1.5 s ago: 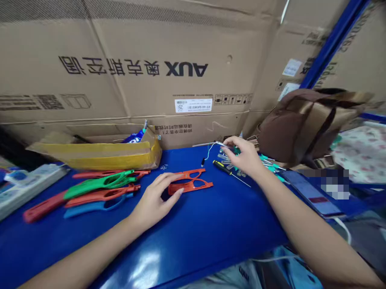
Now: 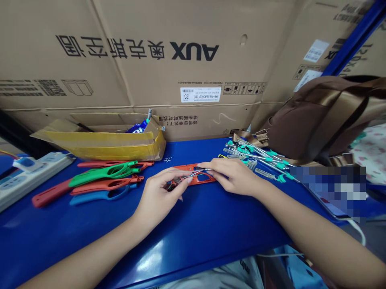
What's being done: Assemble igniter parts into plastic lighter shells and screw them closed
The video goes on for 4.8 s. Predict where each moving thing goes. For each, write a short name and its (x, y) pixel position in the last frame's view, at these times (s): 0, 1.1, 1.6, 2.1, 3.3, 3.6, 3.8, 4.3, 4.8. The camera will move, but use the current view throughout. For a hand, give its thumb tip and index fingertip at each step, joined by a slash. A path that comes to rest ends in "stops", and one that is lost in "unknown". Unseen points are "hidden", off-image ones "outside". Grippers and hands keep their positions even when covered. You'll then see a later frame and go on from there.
metal igniter tube with wires: (199, 171) (198, 176) (198, 176) (200, 179) (202, 182) (202, 183) (203, 183) (202, 188) (203, 188)
left hand: (192, 179)/(194, 177) (189, 180)/(195, 180) (191, 183)/(195, 179) (191, 185)/(199, 181) (192, 186)/(197, 183) (194, 190)/(199, 185) (193, 189)/(199, 186) (196, 193)/(200, 188) (197, 194)/(201, 192)
right hand: (211, 172)/(198, 167) (209, 180)/(198, 176) (209, 178)/(200, 176) (209, 180)/(200, 179) (207, 185)/(200, 182) (206, 187)/(201, 183) (208, 187)/(203, 185) (207, 190)/(201, 190) (207, 193)/(202, 191)

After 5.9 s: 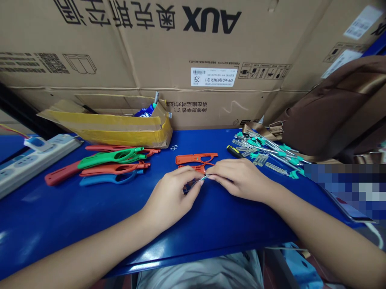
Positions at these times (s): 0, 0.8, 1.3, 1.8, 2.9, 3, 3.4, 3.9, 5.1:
metal igniter tube with wires: (205, 177) (211, 171) (213, 166) (215, 167) (219, 168) (220, 169) (221, 172) (219, 173) (217, 174)
left hand: (201, 182)/(207, 182) (202, 193)/(211, 172) (196, 171)/(199, 169) (194, 169)/(200, 166) (200, 179)/(205, 171) stops
right hand: (212, 177)/(207, 177) (216, 172)/(215, 174) (220, 166)/(221, 167) (222, 167)/(224, 167) (225, 168)/(228, 169) (225, 170)/(229, 170) (225, 173)/(224, 171) (225, 171)/(224, 176) (224, 174)/(226, 178)

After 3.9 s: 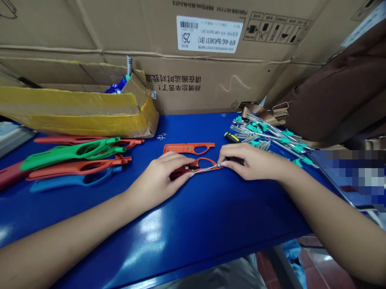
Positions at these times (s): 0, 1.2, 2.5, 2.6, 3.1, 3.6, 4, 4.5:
orange lighter shell half: (194, 169) (194, 169) (188, 176) stops
metal igniter tube with wires: (216, 167) (214, 168) (223, 171) (223, 170) (209, 172) (200, 171) stops
left hand: (193, 173)/(199, 165) (192, 173)/(197, 164) (188, 175)/(195, 169) (188, 174)/(194, 168) (180, 174)/(182, 174) (184, 171)/(184, 172) (185, 167)/(186, 169) (187, 168)/(187, 171)
right hand: (224, 164)/(222, 170) (223, 168)/(225, 172) (239, 144)/(237, 138) (240, 142)/(237, 137) (208, 175)/(206, 171) (207, 172)/(207, 174) stops

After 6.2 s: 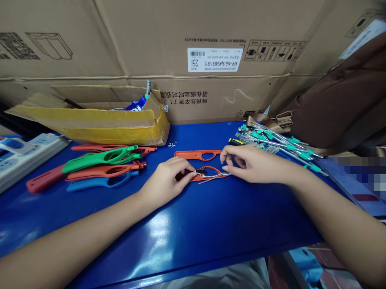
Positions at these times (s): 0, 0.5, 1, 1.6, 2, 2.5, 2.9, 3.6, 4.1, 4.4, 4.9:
metal igniter tube with wires: (222, 175) (220, 174) (208, 179) (209, 179) (208, 180) (217, 181) (239, 178) (237, 174) stops
left hand: (195, 173)/(195, 176) (196, 174)/(196, 176) (196, 175)/(199, 177) (196, 179)/(202, 169) (199, 180)/(203, 170) (198, 182)/(206, 170) (199, 182)/(208, 173) (197, 180)/(208, 170) (197, 179)/(207, 174) stops
right hand: (226, 170)/(223, 166) (220, 172)/(219, 169) (209, 175)/(204, 174) (209, 175)/(200, 174) (209, 176)/(201, 177) (216, 170)/(209, 173) (240, 142)/(241, 148) (265, 144)/(260, 143) (267, 136)/(264, 137) (273, 134)/(266, 134) (259, 139)/(256, 139)

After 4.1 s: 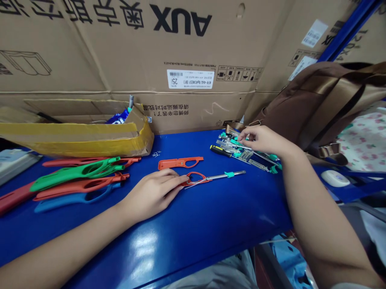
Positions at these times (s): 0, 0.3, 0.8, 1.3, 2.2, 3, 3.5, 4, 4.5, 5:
metal igniter tube with wires: (216, 177) (215, 177) (216, 176) (216, 176) (216, 176) (209, 181) (202, 183) (202, 185) (199, 188) (199, 188)
teal plastic trigger piece: hidden hidden hidden hidden (242, 143) (197, 169) (197, 179) (197, 179) (194, 183) (193, 183)
left hand: (180, 186)/(190, 180) (180, 186)/(191, 179) (181, 187)/(191, 182) (180, 187)/(190, 182) (181, 187)/(191, 183) (180, 191)/(187, 183) (184, 191)/(191, 183) stops
right hand: (241, 142)/(239, 143) (246, 140)/(241, 140) (234, 145)/(233, 145) (238, 148)/(242, 149) (239, 148)/(240, 146) (198, 168)/(199, 167) (205, 180)/(203, 182) (204, 180)/(205, 184) (203, 184)/(203, 189) (202, 183)/(201, 189)

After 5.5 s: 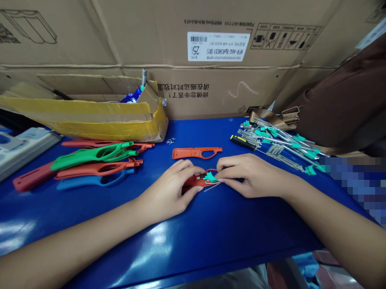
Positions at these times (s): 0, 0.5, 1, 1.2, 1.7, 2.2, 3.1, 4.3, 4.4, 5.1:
orange lighter shell half: (198, 181) (202, 178) (202, 178) (202, 178) (207, 180) (209, 181) (212, 176) stops
left hand: (201, 186)/(208, 176) (202, 188)/(213, 180) (200, 188)/(214, 180) (201, 187)/(215, 179) (201, 189)/(214, 179) (201, 189)/(215, 182) stops

